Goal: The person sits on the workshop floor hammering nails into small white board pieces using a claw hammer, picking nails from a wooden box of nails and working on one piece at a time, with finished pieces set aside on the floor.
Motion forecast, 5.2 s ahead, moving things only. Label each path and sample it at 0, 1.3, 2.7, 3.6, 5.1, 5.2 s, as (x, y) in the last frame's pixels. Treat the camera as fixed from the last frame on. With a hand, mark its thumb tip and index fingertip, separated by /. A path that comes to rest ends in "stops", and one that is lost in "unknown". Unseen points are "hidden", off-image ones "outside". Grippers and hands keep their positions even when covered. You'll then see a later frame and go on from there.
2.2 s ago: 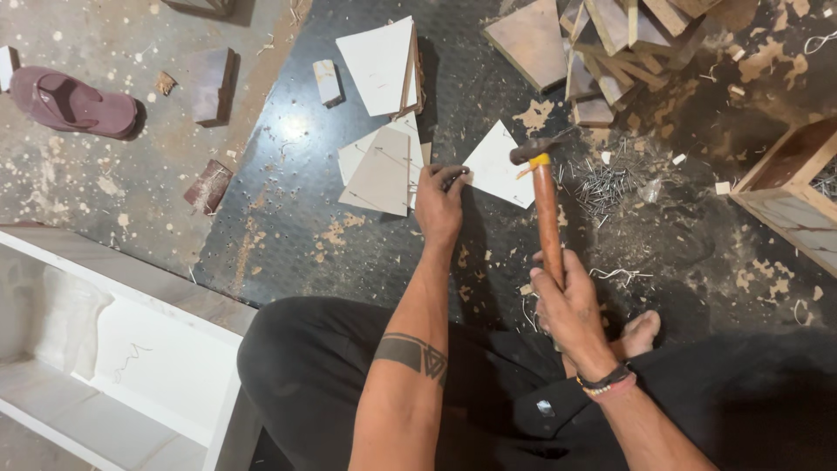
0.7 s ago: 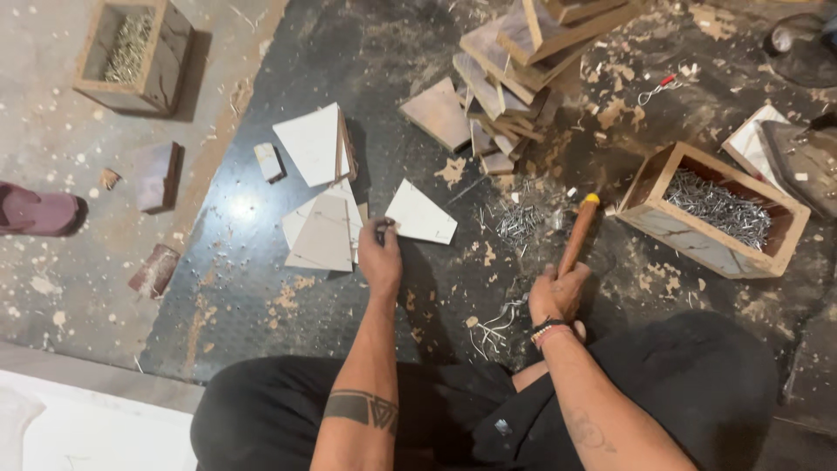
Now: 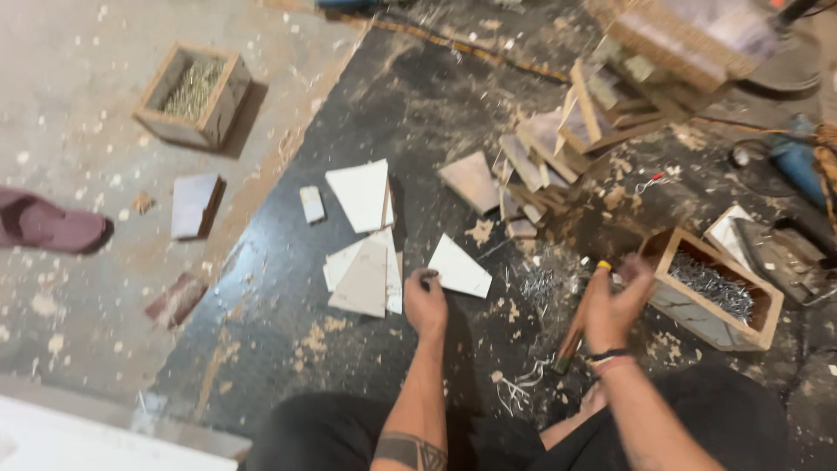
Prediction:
white trapezoid board piece: (458, 267) (499, 271) (526, 257) (518, 254) (499, 267) (495, 269)
beige trapezoid board piece: (362, 280) (440, 257) (463, 257) (473, 275) (462, 257) (467, 258)
left hand: (434, 276)/(431, 269) (417, 240)/(419, 225) (475, 285)/(444, 250) (476, 279)/(455, 261) (460, 274)/(463, 239) (462, 274)/(468, 240)
right hand: (604, 263)/(633, 256) (484, 303)/(510, 290) (535, 275)/(561, 241) (529, 274)/(530, 264) (501, 290)/(516, 271) (485, 298)/(510, 278)

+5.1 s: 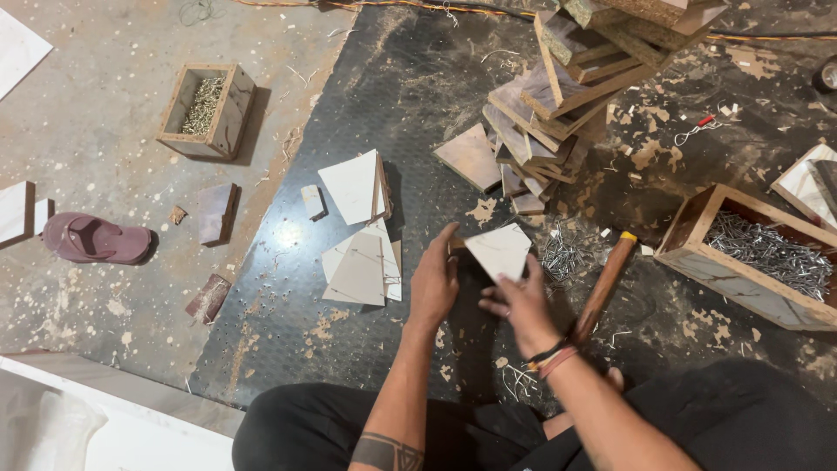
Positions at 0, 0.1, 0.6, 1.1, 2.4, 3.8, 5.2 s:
white trapezoid board piece: (500, 251) (494, 254) (486, 257) (486, 271) (476, 236) (477, 232) (481, 232)
beige trapezoid board piece: (458, 245) (463, 245) (492, 247) hidden hidden hidden hidden
left hand: (453, 263)/(452, 227) (454, 263)/(456, 227) (460, 256)/(461, 238) (465, 259)/(454, 240) (448, 254)/(451, 244) (460, 274)/(453, 267) (463, 268)/(472, 260)
right hand: (503, 276)/(526, 253) (486, 285)/(518, 261) (493, 288)/(495, 276) (491, 278)/(513, 267) (509, 249)/(515, 235) (517, 238)/(519, 227) (522, 233)/(523, 228)

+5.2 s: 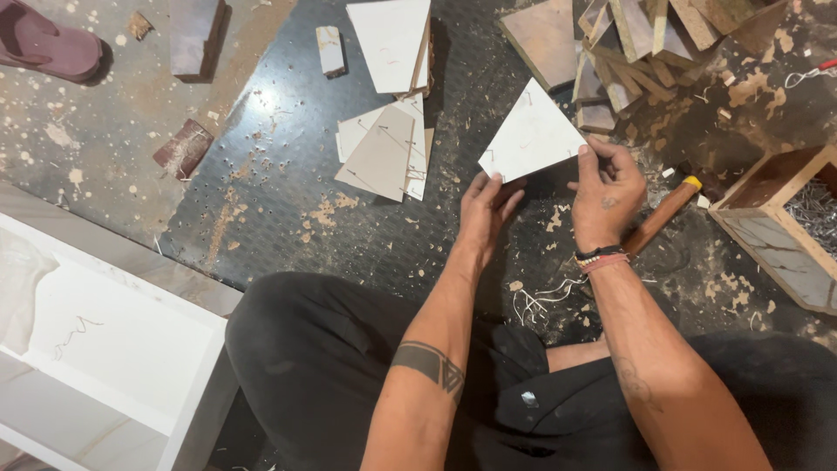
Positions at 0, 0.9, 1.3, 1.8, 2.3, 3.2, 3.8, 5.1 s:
white trapezoid board piece: (531, 135) (534, 135) (533, 133) (540, 125) (547, 127) stops
left hand: (495, 173)/(504, 166) (498, 168)/(508, 165) (497, 175)/(467, 156) (549, 171)/(548, 153) (544, 170)/(532, 150) (542, 175)/(549, 160) stops

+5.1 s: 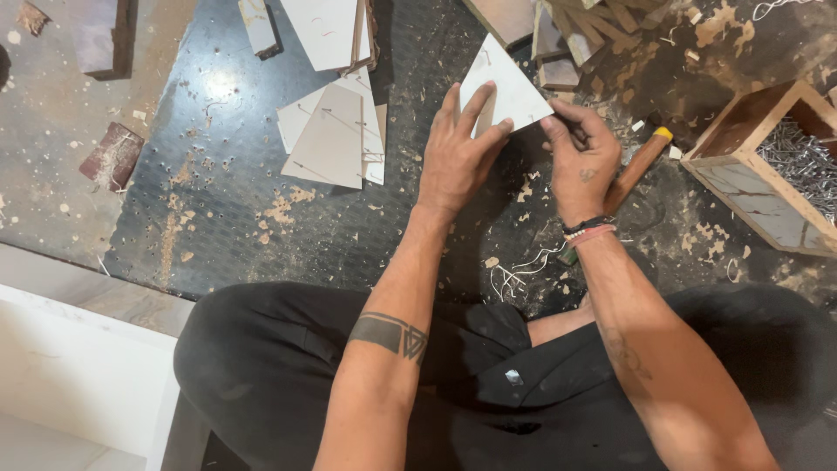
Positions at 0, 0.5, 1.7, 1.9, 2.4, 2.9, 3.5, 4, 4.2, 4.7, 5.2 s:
white trapezoid board piece: (504, 86) (499, 88) (491, 118) (481, 108) (472, 106) (488, 99) stops
beige trapezoid board piece: hidden hidden (525, 120) (519, 124) (505, 132) (506, 139) hidden hidden hidden hidden hidden
left hand: (503, 143)/(507, 123) (500, 143)/(503, 124) (490, 164)/(492, 139) (481, 157)/(485, 125) (474, 154)/(475, 116) (479, 149)/(488, 112) (479, 152)/(491, 119) (479, 152)/(490, 120) (480, 152)/(491, 119) (452, 144)/(416, 106) (445, 149)/(434, 138)
right hand: (548, 120)/(555, 103) (539, 127)/(549, 105) (528, 140)/(534, 123) (521, 143)/(530, 124) (519, 149)/(525, 118) (528, 138)/(527, 114) (530, 136)/(527, 118) (535, 135)/(534, 117) (531, 132)/(536, 121) (534, 121)/(540, 109) (537, 120)/(539, 111)

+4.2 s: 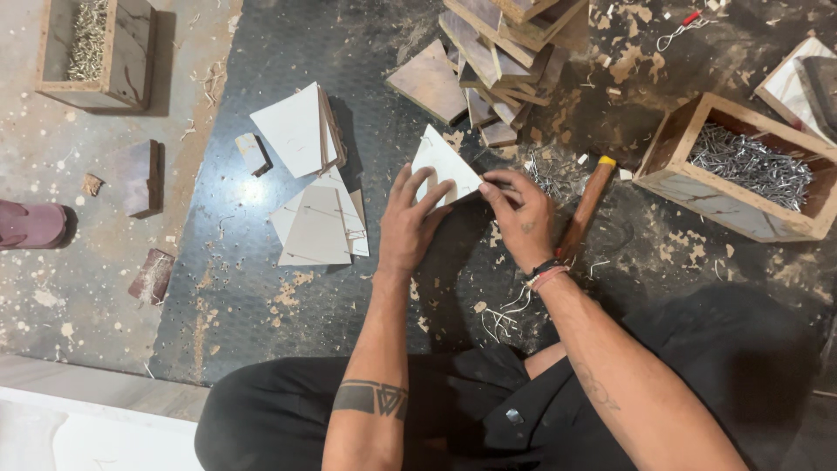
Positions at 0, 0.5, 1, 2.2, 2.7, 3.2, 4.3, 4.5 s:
left hand: (448, 211)/(449, 183) (423, 210)/(386, 186) (421, 214)/(409, 207) (416, 217)/(406, 208) (417, 213)/(405, 201) (420, 213)/(411, 203) stops

